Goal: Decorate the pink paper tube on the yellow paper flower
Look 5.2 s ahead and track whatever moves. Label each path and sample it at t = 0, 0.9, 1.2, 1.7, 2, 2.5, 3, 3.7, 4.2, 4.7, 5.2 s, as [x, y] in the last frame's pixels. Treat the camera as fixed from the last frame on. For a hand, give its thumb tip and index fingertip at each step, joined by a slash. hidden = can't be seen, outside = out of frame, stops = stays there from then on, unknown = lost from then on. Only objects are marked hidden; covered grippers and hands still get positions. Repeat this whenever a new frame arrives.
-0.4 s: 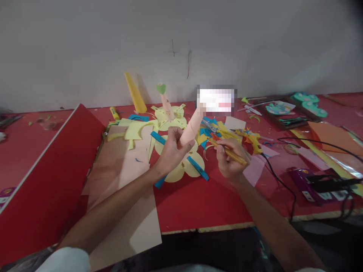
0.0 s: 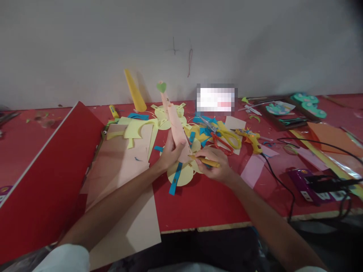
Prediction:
yellow marker pen: [205, 161] [201, 161] [201, 161] [201, 161] [201, 161] [202, 160] [202, 160] [226, 151] [208, 155] [208, 157] [206, 159]
left hand: [186, 140]/[183, 131] [183, 137]/[182, 128] [183, 138]/[182, 129] [184, 138]/[182, 128] [183, 138]/[182, 128] [184, 139]/[182, 128] [184, 139]/[184, 129] [188, 140]/[188, 133] [179, 140]/[186, 133] [179, 140]/[187, 133] unknown
right hand: [197, 160]/[195, 160] [193, 160]/[191, 160] [194, 160]/[193, 162] [193, 160]/[192, 161] [194, 159]/[192, 160] [194, 159]/[192, 159] [195, 158]/[193, 159] [214, 145]/[212, 145] [203, 155]/[198, 150] [201, 156]/[196, 152] [199, 157]/[195, 154]

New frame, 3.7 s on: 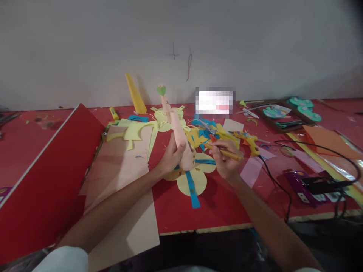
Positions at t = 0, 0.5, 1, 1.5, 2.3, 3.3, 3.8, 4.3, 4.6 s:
yellow marker pen: [225, 153] [207, 157] [207, 158] [205, 160] [205, 165] [205, 165] [241, 146] [215, 158] [209, 159]
left hand: [187, 142]/[187, 135] [179, 142]/[186, 135] [178, 142]/[187, 135] unknown
right hand: [213, 147]/[211, 147] [202, 156]/[197, 151] [200, 158]/[195, 154] [198, 159]/[194, 156] [197, 164]/[192, 161] [198, 164]/[194, 164] [235, 142]/[230, 140] [209, 157]/[205, 153] [203, 158]/[200, 153]

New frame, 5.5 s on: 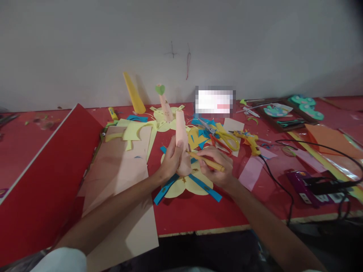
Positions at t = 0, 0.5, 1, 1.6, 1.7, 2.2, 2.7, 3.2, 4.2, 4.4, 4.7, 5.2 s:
yellow marker pen: [207, 162] [207, 163] [207, 165] [206, 167] [205, 168] [207, 167] [207, 165] [206, 170] [203, 172] [206, 170] [225, 158] [217, 157]
left hand: [182, 140]/[186, 143] [182, 140]/[187, 143] [181, 140]/[186, 144] [182, 140]/[186, 143] [182, 140]/[185, 144] [182, 140]/[185, 143] [182, 140]/[186, 143] [182, 140]/[185, 143] [181, 140]/[184, 142] [181, 140]/[184, 142] [186, 141]/[184, 140] [199, 153]/[193, 141]
right hand: [201, 160]/[198, 157] [201, 160]/[197, 159] [201, 161]/[197, 160] [199, 165]/[195, 164] [198, 166]/[194, 165] [201, 164]/[197, 163] [201, 163]/[197, 163] [199, 167]/[196, 167] [197, 170]/[195, 171] [200, 167]/[198, 170] [216, 155]/[213, 153] [211, 155]/[209, 151]

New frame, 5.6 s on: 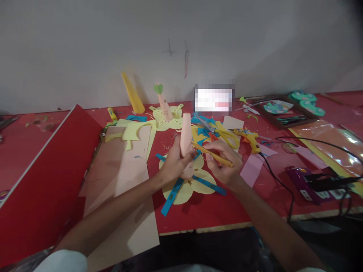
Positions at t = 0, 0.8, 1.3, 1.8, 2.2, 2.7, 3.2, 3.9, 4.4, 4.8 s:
yellow marker pen: [213, 155] [213, 155] [214, 156] [214, 155] [215, 155] [215, 154] [215, 156] [217, 154] [229, 145] [225, 156]
right hand: [207, 153]/[205, 149] [207, 154]/[206, 150] [208, 153]/[206, 149] [208, 153]/[205, 150] [208, 152]/[206, 149] [209, 152]/[207, 149] [208, 153]/[206, 151] [211, 151]/[209, 147] [220, 144]/[221, 139] [216, 155]/[216, 148]

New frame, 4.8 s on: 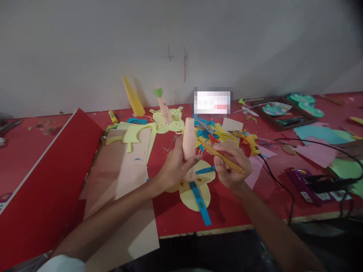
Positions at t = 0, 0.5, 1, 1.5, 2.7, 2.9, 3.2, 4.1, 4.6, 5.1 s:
yellow marker pen: [223, 158] [216, 156] [217, 159] [214, 158] [212, 165] [212, 167] [214, 165] [242, 143] [241, 142] [242, 137]
left hand: [201, 154]/[192, 142] [200, 156]/[193, 141] [201, 155]/[194, 141] [200, 154]/[194, 141] [198, 155]/[192, 144] [197, 156]/[191, 143] [198, 157]/[192, 142] [200, 156]/[195, 145] [205, 173]/[205, 150] [208, 170]/[202, 150]
right hand: [215, 157]/[215, 150] [209, 157]/[208, 150] [210, 158]/[208, 153] [209, 158]/[207, 152] [206, 163]/[203, 158] [206, 163]/[203, 161] [208, 162]/[205, 160] [237, 141]/[234, 139] [236, 139]/[234, 137] [239, 134]/[236, 134]

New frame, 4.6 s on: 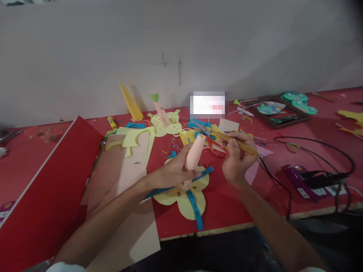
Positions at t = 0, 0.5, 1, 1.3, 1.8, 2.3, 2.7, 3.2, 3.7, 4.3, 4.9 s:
pink paper tube on yellow flower with blue strips: [187, 174] [189, 168] [184, 161] stops
yellow marker pen: [234, 142] [236, 137] [221, 153] [208, 160] [205, 156] [208, 159] [207, 159] [208, 162] [205, 160] [205, 161] [204, 163]
left hand: [202, 173]/[201, 151] [204, 170]/[198, 151] [196, 158]/[186, 136] [196, 157]/[183, 134] [195, 160]/[186, 138] [195, 160]/[185, 136] [195, 160]/[185, 137] [195, 159]/[186, 137] stops
right hand: [230, 139]/[228, 138] [232, 134]/[230, 135] [214, 152]/[216, 145] [204, 161]/[203, 153] [201, 159]/[199, 149] [203, 157]/[200, 152] [202, 159]/[199, 153] [203, 160]/[199, 156] [201, 159]/[198, 154] [201, 160]/[198, 156] [200, 161]/[196, 159]

